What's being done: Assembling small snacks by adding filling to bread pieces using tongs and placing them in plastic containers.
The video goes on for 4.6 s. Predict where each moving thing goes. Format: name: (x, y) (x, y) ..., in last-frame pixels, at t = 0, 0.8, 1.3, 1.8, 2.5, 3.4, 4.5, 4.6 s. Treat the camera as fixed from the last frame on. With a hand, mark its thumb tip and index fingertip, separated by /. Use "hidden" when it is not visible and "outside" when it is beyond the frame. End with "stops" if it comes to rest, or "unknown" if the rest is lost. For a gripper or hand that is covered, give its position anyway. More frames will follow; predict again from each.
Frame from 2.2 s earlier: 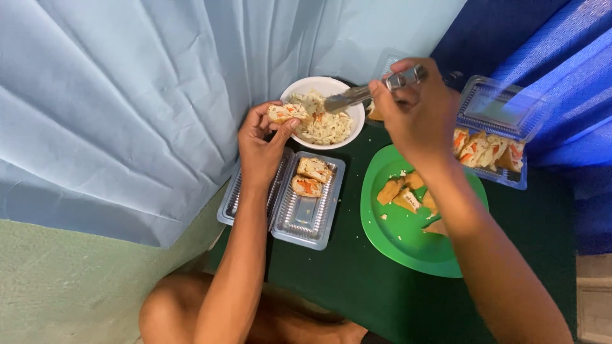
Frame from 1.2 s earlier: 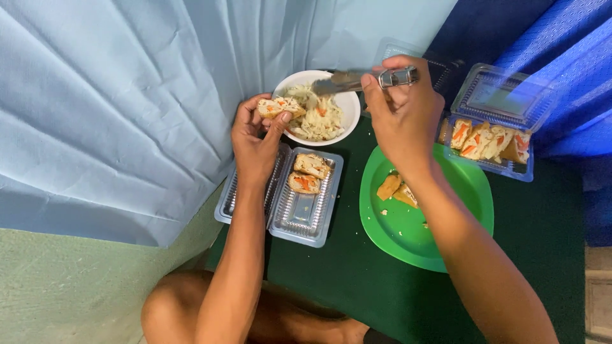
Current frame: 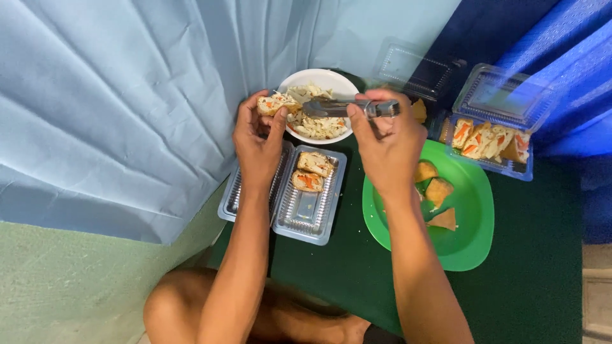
metal tongs: (348, 108) (359, 101) (357, 105) (354, 99) (356, 108) (364, 96) (395, 162) (384, 159)
stuffed bread piece: (277, 104) (279, 109) (281, 114) (290, 116) (285, 118) (292, 115) (296, 180) (293, 182)
left hand: (285, 109)/(267, 92) (293, 117)/(274, 97) (296, 124)/(280, 101) (299, 127)/(284, 102) (300, 130)/(286, 102) (298, 127)/(284, 100) (300, 189)/(290, 173) (298, 192)/(286, 175)
right hand: (349, 108)/(365, 95) (401, 96)/(414, 92) (400, 94)/(406, 91) (397, 83)/(396, 96) (392, 93)/(389, 107) (411, 95)/(428, 84) (368, 155)/(386, 149) (361, 157)/(388, 144)

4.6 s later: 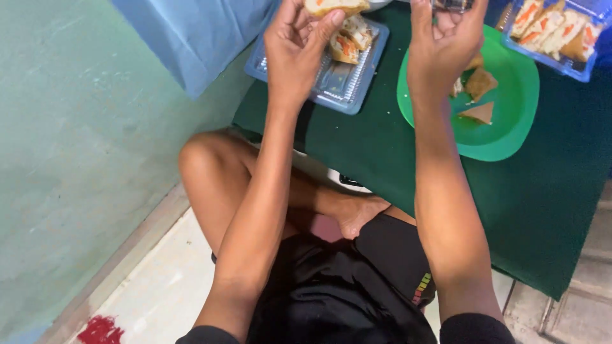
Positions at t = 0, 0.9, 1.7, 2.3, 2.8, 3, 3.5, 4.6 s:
metal tongs: (447, 4) outside outside outside outside outside outside outside
stuffed bread piece: (337, 6) (336, 21) (330, 10) outside outside outside outside outside
left hand: (340, 19)/outside (347, 34)/(325, 2) (340, 22)/outside outside outside outside outside outside
right hand: (418, 2)/outside outside outside outside outside outside outside outside

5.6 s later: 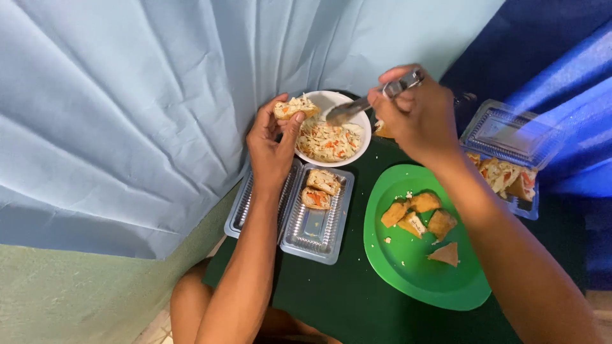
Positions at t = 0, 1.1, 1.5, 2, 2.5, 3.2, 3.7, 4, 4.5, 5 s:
metal tongs: (373, 98) (390, 90) (411, 69) (400, 79) (396, 82) (385, 95) (386, 95) (381, 97) (394, 81) (401, 75)
stuffed bread piece: (295, 109) (297, 111) (302, 117) (302, 116) (301, 116) (298, 115) (296, 114) (297, 114) (304, 118) (304, 119)
left hand: (303, 113)/(287, 94) (303, 121)/(289, 99) (308, 129)/(295, 106) (308, 129)/(295, 104) (306, 129)/(295, 105) (308, 130)/(296, 107) (302, 132)/(294, 107) (304, 130)/(293, 108) (311, 132)/(300, 106) (309, 133)/(298, 106)
right hand: (373, 98)/(381, 86) (397, 86)/(407, 67) (444, 56)/(451, 37) (424, 72)/(432, 52) (422, 73)/(428, 54) (399, 96)/(413, 69) (407, 92)/(422, 64) (394, 99)/(409, 73) (406, 84)/(422, 53) (428, 66)/(439, 43)

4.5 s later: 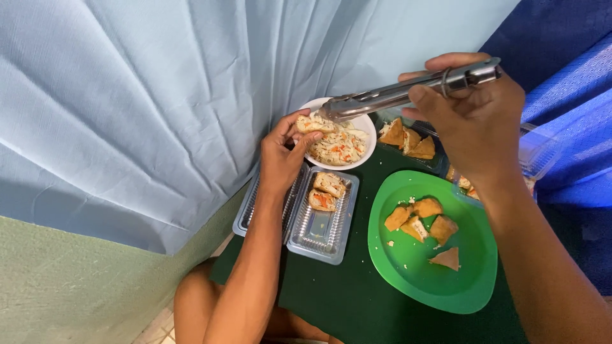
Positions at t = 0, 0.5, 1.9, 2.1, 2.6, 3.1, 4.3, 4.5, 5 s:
metal tongs: (404, 92) (409, 87) (416, 113) (413, 112) (414, 110) (410, 109) (419, 102) (407, 109) (396, 112)
right hand: (415, 95)/(430, 67) (435, 78)/(445, 58) (445, 109)/(455, 95) (439, 105)/(450, 93) (442, 107)/(456, 91) (436, 103)/(451, 85) (457, 95)/(457, 90) (446, 101)/(440, 102) (435, 103)/(434, 102)

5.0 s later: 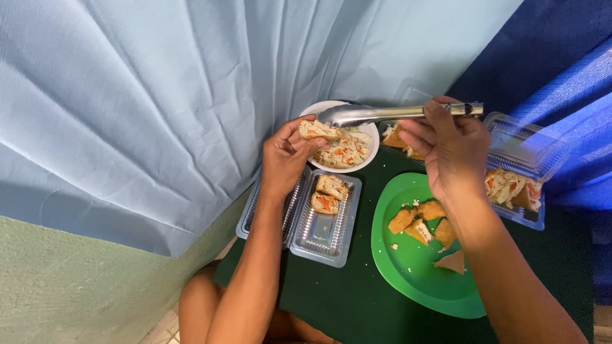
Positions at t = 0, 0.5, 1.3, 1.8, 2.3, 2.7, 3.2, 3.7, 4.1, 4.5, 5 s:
metal tongs: (398, 113) (376, 122) (403, 110) (412, 115) (416, 110) (412, 113) (418, 109) (419, 109) (402, 117) (416, 111) (381, 124)
right hand: (436, 104)/(435, 103) (411, 111)/(404, 125) (438, 105)/(438, 109) (445, 111)/(446, 108) (454, 103)/(455, 99) (446, 107)/(449, 101) (453, 103)/(457, 96) (451, 103)/(456, 94) (438, 112)/(439, 109) (454, 106)/(456, 105) (413, 112)/(411, 128)

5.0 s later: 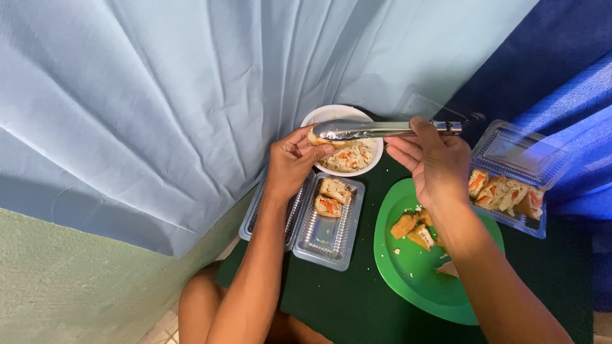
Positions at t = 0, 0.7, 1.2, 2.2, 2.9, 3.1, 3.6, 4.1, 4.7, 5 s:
metal tongs: (386, 129) (391, 131) (390, 132) (403, 120) (385, 137) (416, 119) (387, 131) (393, 152) (382, 180) (380, 182)
stuffed bread piece: (327, 138) (326, 139) (328, 140) (324, 133) (314, 127) (315, 127) (314, 129) (315, 128) (316, 131) (319, 132)
left hand: (332, 150)/(323, 126) (331, 149)/(325, 130) (330, 149)/(324, 132) (330, 144)/(319, 121) (321, 134)/(307, 116) (322, 134)/(309, 118) (322, 134)/(309, 118) (324, 136)/(308, 118) (322, 141)/(312, 123) (324, 142)/(314, 124)
right hand: (419, 118)/(416, 134) (423, 125)/(424, 124) (425, 126)/(429, 124) (446, 116)/(436, 128) (387, 140)/(398, 130) (418, 114)/(441, 104) (397, 121)/(406, 121) (393, 153)/(406, 142) (379, 191)/(399, 181) (376, 193)/(395, 182)

